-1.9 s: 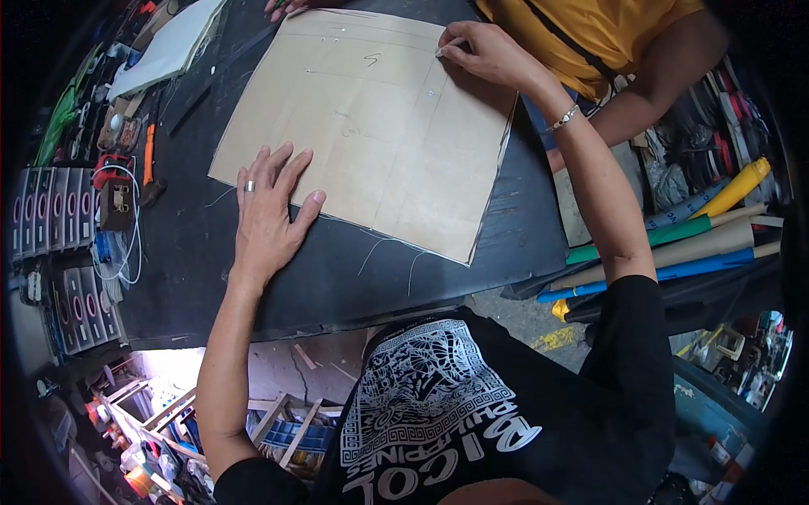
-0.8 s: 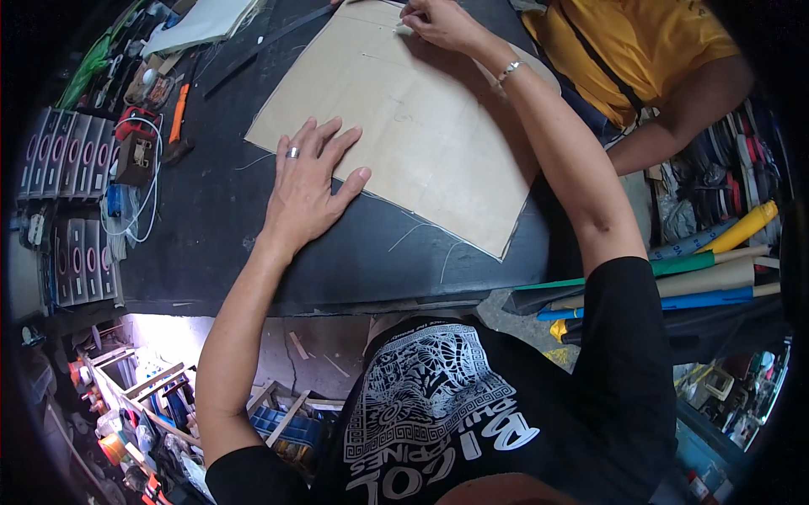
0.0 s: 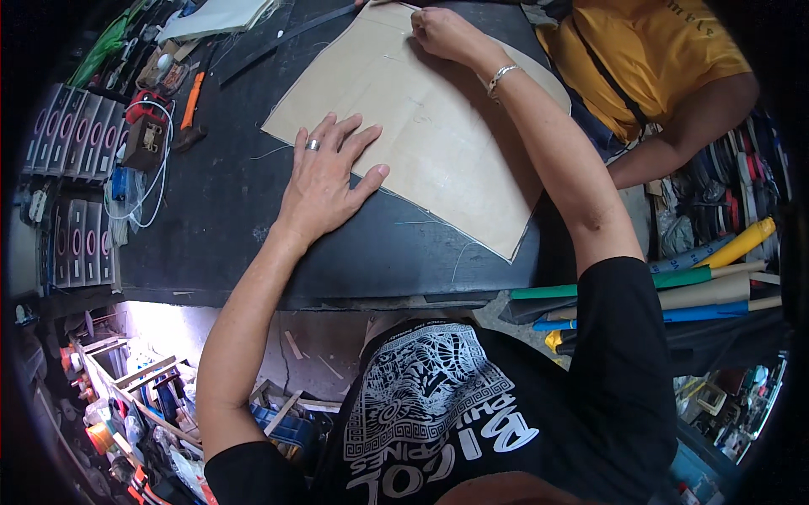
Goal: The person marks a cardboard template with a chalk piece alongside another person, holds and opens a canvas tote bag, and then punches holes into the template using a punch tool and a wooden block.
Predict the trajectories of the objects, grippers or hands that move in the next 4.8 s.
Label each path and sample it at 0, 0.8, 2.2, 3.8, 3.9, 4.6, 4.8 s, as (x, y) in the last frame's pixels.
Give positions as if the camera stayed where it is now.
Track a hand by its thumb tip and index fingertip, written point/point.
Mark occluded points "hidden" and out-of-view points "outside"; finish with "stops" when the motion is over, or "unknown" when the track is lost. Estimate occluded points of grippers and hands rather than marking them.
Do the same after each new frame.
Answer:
white chalk piece: hidden hidden (550, 336) outside outside hidden hidden
right hand: (415, 32)/(425, 29) (412, 26)/(412, 23) (543, 342)/(555, 336) outside outside outside outside

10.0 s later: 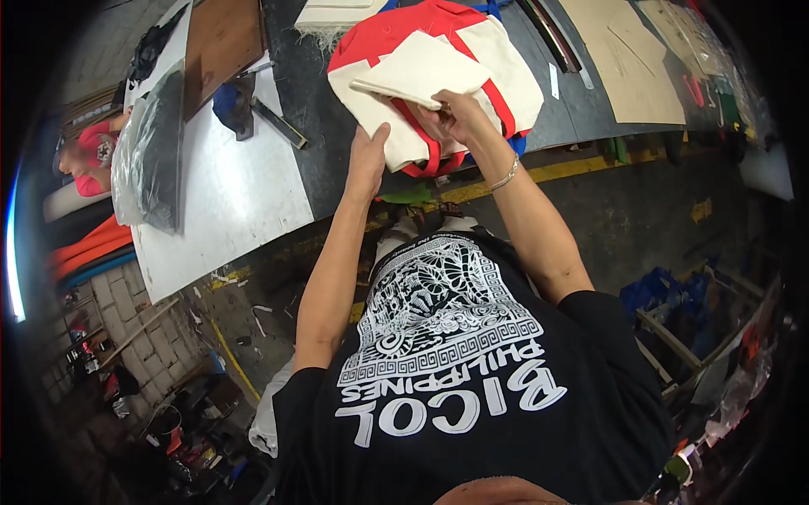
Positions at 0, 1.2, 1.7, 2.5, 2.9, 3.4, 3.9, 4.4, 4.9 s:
canvas tote bag with red straps: (436, 95) (217, 319) (226, 381) (185, 370) (187, 402) (203, 430) (225, 463) (261, 492) outside
folded cream canvas pieces: (417, 72) (443, 63) (443, 63) hidden hidden hidden hidden hidden hidden
left hand: (391, 122)/(384, 112) (194, 343)/(189, 332) (200, 394)/(192, 393) (222, 400)/(223, 395) (210, 434)/(211, 434) (219, 459)/(220, 459) (232, 483)/(235, 484) outside outside
right hand: (439, 91)/(437, 94) (322, 213)/(311, 193) (195, 390)/(189, 385) (144, 373)/(147, 371) (156, 383)/(153, 380) (174, 405)/(176, 404) (204, 450)/(208, 449) (248, 480)/(248, 477) (279, 497)/(283, 495)

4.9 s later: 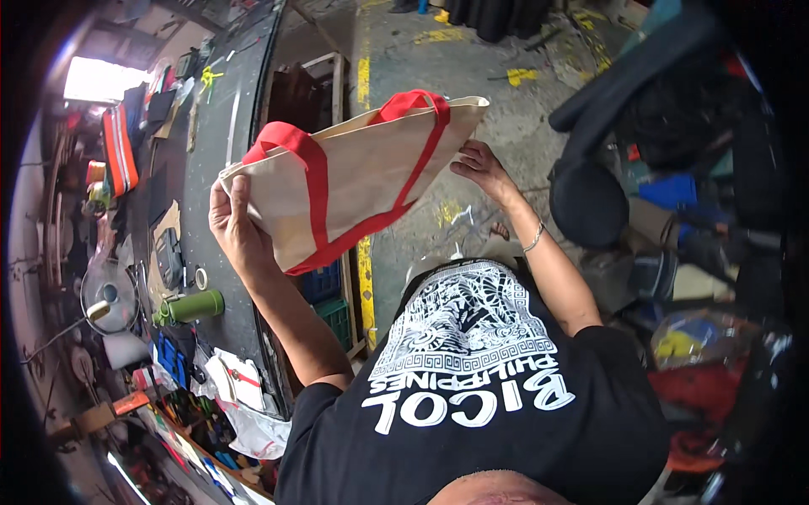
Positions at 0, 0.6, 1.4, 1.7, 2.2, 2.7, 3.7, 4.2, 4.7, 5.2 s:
canvas tote bag with red straps: (354, 177) (378, 32) outside outside outside outside outside stops
left hand: (241, 181)/(244, 172) (290, 31)/(293, 32) outside outside outside outside outside stops
right hand: (457, 166)/(465, 148) outside/(430, 7) outside outside outside outside outside stops

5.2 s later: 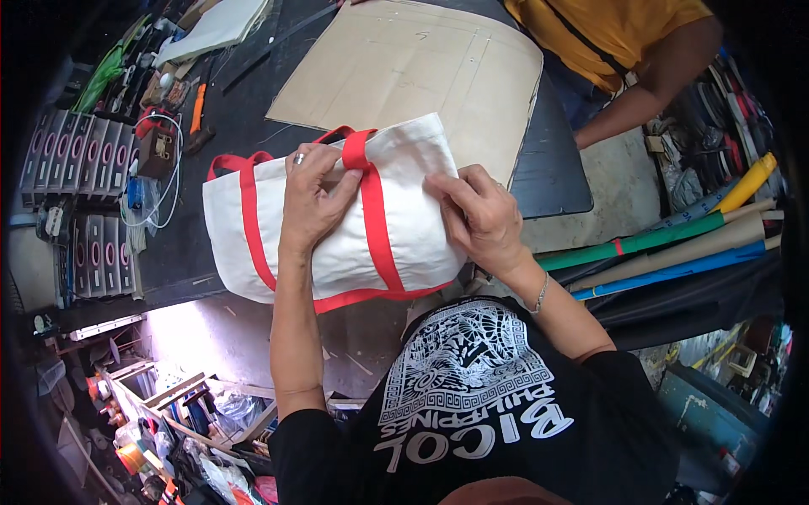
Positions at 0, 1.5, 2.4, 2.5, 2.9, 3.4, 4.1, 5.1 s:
canvas tote bag with red straps: (339, 217) (321, 232) (325, 229) (327, 227) (332, 235) (323, 233) (202, 184) (189, 199)
left hand: (362, 175)/(357, 158) (362, 192)/(351, 188) (340, 203)/(321, 209) (341, 201)/(323, 206) (260, 220)/(235, 204) (246, 281)/(221, 291) (113, 201)/(96, 206) (267, 155)/(255, 132)
right hand: (450, 201)/(437, 182) (446, 215)/(441, 205) (445, 226)/(445, 221) (444, 225)/(448, 221) (437, 213)/(428, 205) (454, 207)/(427, 189) (364, 223)/(342, 174) (550, 184)/(567, 202)

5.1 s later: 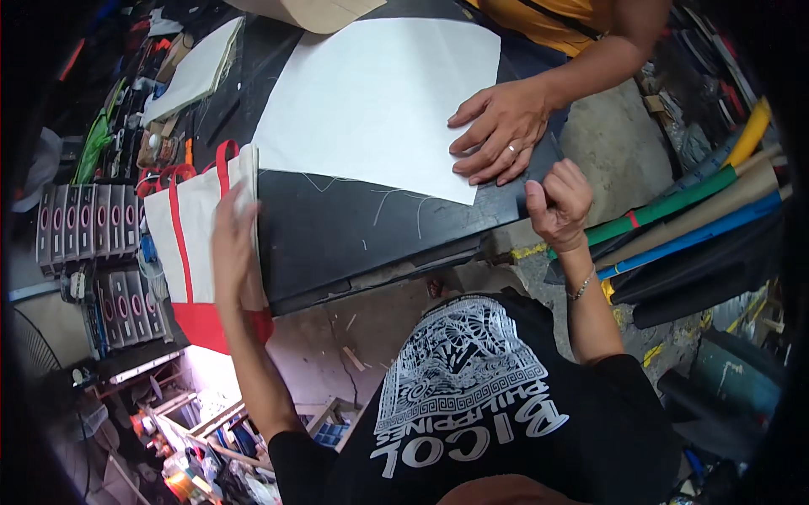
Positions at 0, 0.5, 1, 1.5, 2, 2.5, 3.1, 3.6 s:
tan cardboard template: (310, 10) (310, 10) (300, 20) (248, 16) (190, 62) (239, 284) outside outside
left hand: (253, 205)/(239, 185) (382, 61)/(375, 45) (269, 73)/(232, 92) (269, 63)/(217, 84) (179, 96)/(178, 95) (213, 378)/(213, 365) outside outside
right hand: (533, 184)/(555, 200) (523, 200)/(549, 211) (522, 198)/(548, 212) (524, 193)/(547, 209) (518, 197)/(543, 206) (518, 269)/(541, 261) (486, 456)/(467, 445) outside

